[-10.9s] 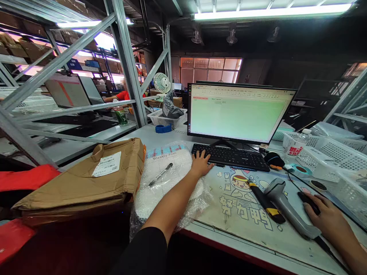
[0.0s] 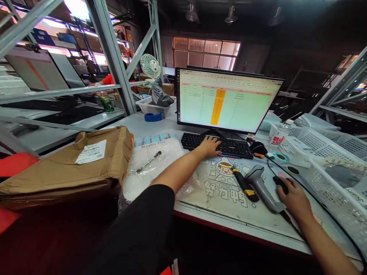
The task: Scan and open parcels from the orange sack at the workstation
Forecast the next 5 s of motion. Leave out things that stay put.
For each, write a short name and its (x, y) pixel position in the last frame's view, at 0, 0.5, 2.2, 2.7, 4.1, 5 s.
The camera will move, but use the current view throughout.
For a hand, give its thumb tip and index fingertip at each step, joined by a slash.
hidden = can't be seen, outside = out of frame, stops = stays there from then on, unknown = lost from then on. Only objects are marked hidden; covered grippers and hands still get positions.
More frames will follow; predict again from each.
flat brown cardboard parcel with white label: (79, 166) (79, 166) (79, 166) (79, 166) (64, 153) (60, 159)
white planner board in bubble wrap: (154, 166) (154, 166) (154, 166) (154, 166) (154, 166) (151, 177)
black marker in clear sleeve: (149, 162) (149, 162) (149, 162) (148, 163) (202, 153) (146, 167)
black computer mouse: (281, 184) (282, 185) hidden hidden (282, 203) (282, 203)
left hand: (221, 153)/(221, 143) (230, 154)/(228, 144) (57, 230)/(68, 214) (61, 237)/(73, 220) (16, 170)/(14, 154) outside
right hand: (279, 186)/(279, 179) (278, 185)/(278, 179) (222, 161)/(220, 152) (153, 164)/(150, 157) (204, 156)/(204, 153) (171, 216)/(177, 217)

